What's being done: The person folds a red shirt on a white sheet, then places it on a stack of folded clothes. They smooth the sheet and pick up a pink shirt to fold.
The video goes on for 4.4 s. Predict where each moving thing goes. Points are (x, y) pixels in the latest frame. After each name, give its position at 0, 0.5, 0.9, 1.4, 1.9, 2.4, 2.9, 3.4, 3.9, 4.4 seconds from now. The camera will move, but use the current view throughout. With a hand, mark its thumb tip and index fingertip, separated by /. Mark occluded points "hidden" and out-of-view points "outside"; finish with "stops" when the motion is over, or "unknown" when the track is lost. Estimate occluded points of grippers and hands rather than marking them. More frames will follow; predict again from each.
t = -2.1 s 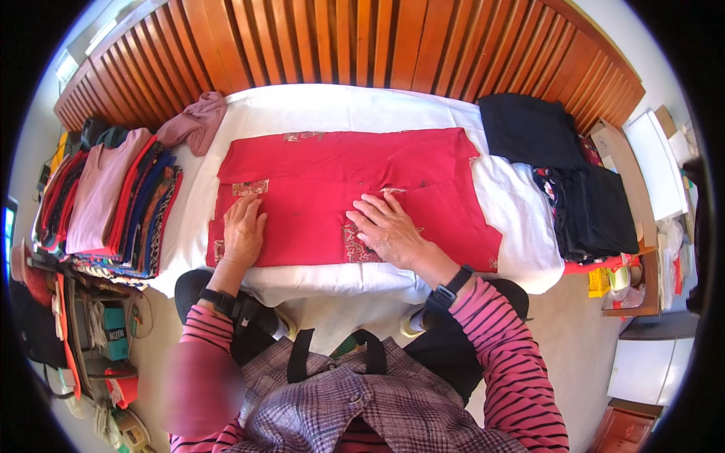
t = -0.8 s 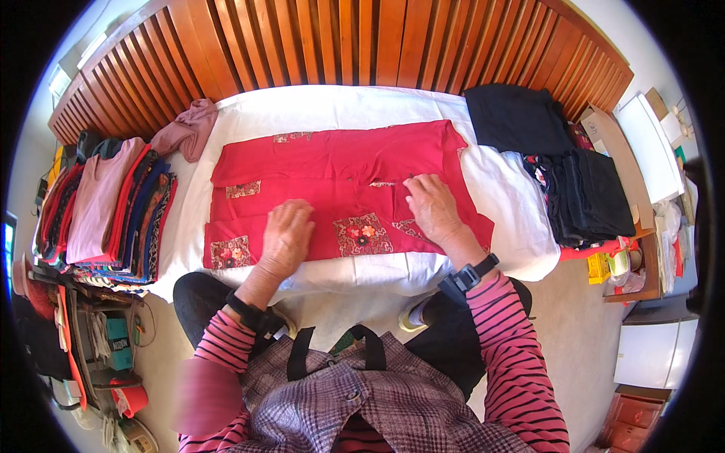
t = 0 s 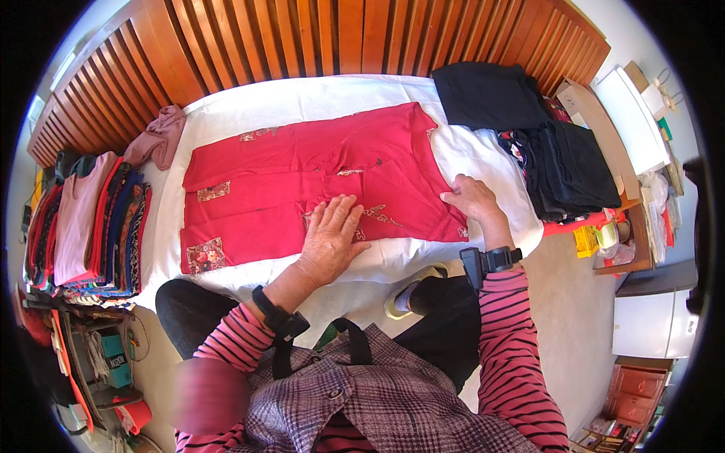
red shirt with floral patches: (322, 185) (321, 185) (322, 182) (318, 183) (311, 184) (307, 185) (293, 185) (253, 194) (251, 199) (244, 200)
right hand: (443, 196)/(456, 190) (448, 195)/(457, 193) (446, 182)/(447, 183) (438, 175)/(436, 173) (424, 147)/(440, 144) (401, 142)/(422, 129) (407, 131)/(409, 114) (312, 103)/(313, 89) (233, 161)/(233, 141) (225, 174)/(222, 152)

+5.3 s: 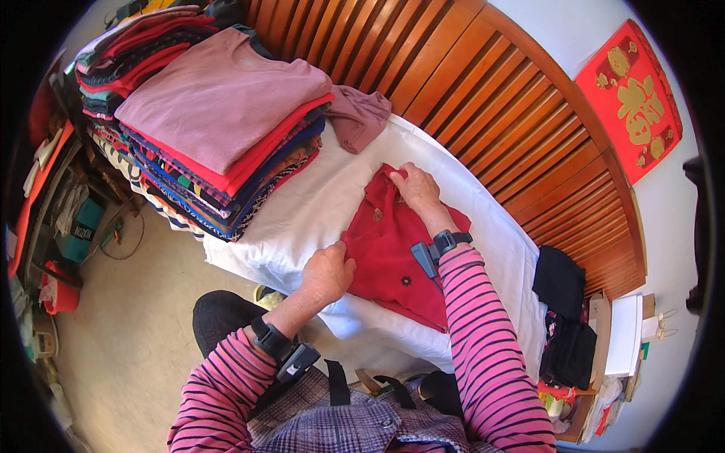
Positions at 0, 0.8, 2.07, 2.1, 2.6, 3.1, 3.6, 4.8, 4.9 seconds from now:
red shirt with floral patches: (399, 249) (395, 251) (406, 247) (406, 247) (417, 253) (417, 254) (417, 258) (411, 252) (410, 251)
left hand: (350, 261)/(341, 257) (345, 270)/(335, 269) (338, 217)/(330, 213) (342, 207)/(334, 204) (373, 241)/(354, 241) (370, 287)/(351, 288) (349, 288)/(343, 273) (420, 310)/(439, 281) (423, 326)/(446, 300)
right hand: (394, 178)/(403, 168) (388, 175)/(392, 172) (464, 248)/(467, 239) (466, 253)/(470, 245) (471, 291)/(468, 299) (468, 290)/(473, 301) (460, 296)/(467, 302) (470, 232)/(473, 234) (471, 227)/(473, 229)

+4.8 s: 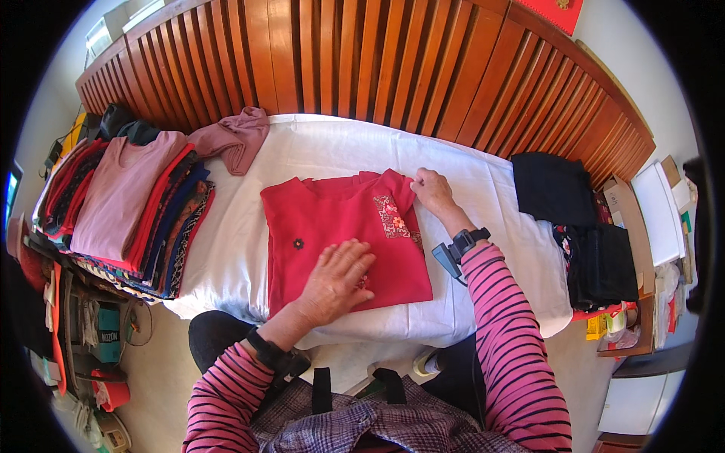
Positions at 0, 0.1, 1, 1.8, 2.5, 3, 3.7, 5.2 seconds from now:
left hand: (367, 294)/(372, 256) (379, 309)/(393, 273) (386, 315)/(403, 284) (276, 204)/(263, 206) (281, 183)/(281, 186) (278, 191)/(283, 189) (276, 188)/(278, 176) (313, 224)/(292, 196)
right hand: (412, 182)/(418, 182) (410, 177)/(415, 178) (395, 195)/(397, 181) (396, 255)/(401, 228) (403, 258)/(403, 232) (403, 258)/(403, 233) (289, 314)/(278, 281) (413, 183)/(411, 181)

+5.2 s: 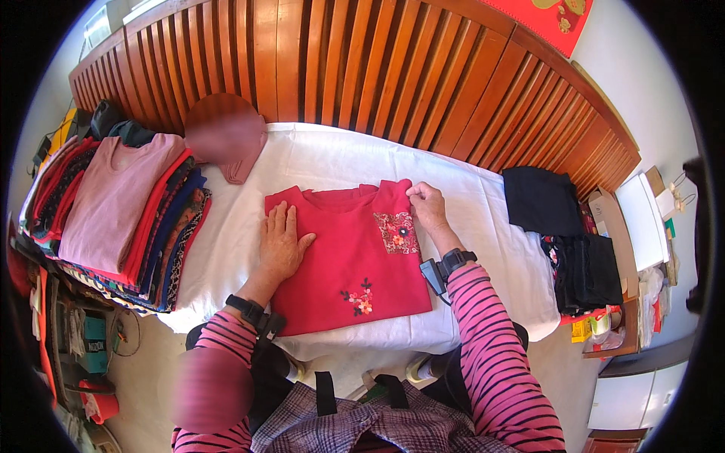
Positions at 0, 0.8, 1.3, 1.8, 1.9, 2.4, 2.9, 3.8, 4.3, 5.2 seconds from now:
left hand: (311, 235)/(290, 207) (312, 236)/(291, 208) (312, 235)/(290, 207) (311, 227)/(289, 197) (311, 227)/(289, 196) (296, 241)/(278, 221) (298, 304)/(269, 289) (338, 263)/(321, 225) (311, 242)/(293, 207) (307, 241)/(286, 209)
right hand: (409, 195)/(406, 193) (403, 187)/(405, 189) (403, 189)/(404, 190) (370, 218)/(383, 192) (369, 219)/(382, 193) (404, 237)/(415, 211) (414, 288)/(427, 276) (367, 270)/(382, 229) (364, 274)/(377, 236) (347, 284)/(343, 249)

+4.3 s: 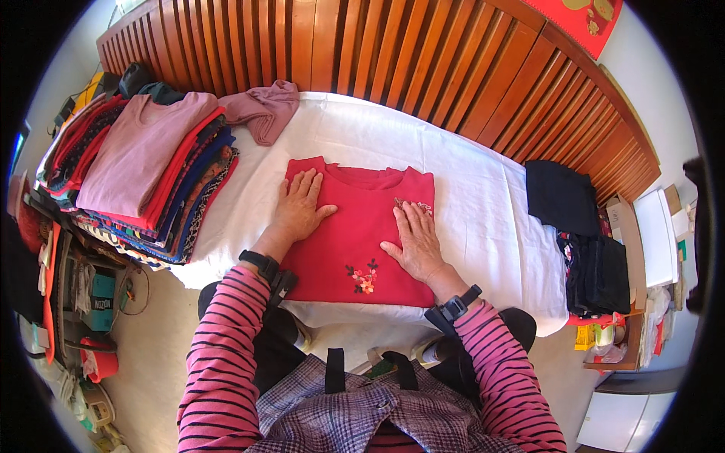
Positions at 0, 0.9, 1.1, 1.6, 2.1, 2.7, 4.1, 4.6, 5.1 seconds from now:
left hand: (334, 208)/(319, 173) (330, 207)/(312, 174) (329, 207)/(312, 174) (348, 273)/(341, 234) (317, 260)/(307, 224) (278, 261)/(263, 262) (279, 234)/(272, 235) (287, 222)/(279, 224) (285, 227)/(273, 232)
right hand: (383, 245)/(399, 208) (365, 252)/(365, 216) (357, 278)/(354, 242) (354, 297)/(350, 262) (409, 258)/(423, 230) (420, 253)/(428, 248) (425, 252)/(426, 260) (423, 243)/(425, 252) (424, 247)/(425, 259)

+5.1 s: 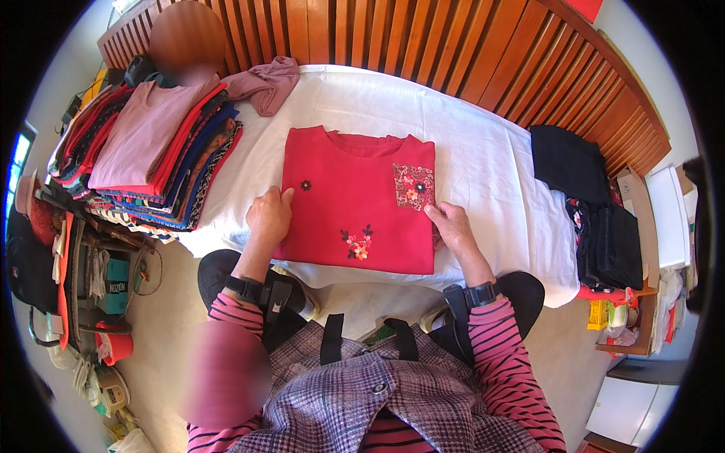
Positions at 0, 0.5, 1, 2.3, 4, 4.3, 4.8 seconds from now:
left hand: (289, 192)/(278, 198) (279, 196)/(277, 198) (295, 209)/(279, 211) (268, 224)/(261, 226) (279, 229)/(282, 226) (297, 229)/(303, 239) (303, 229)/(310, 234)

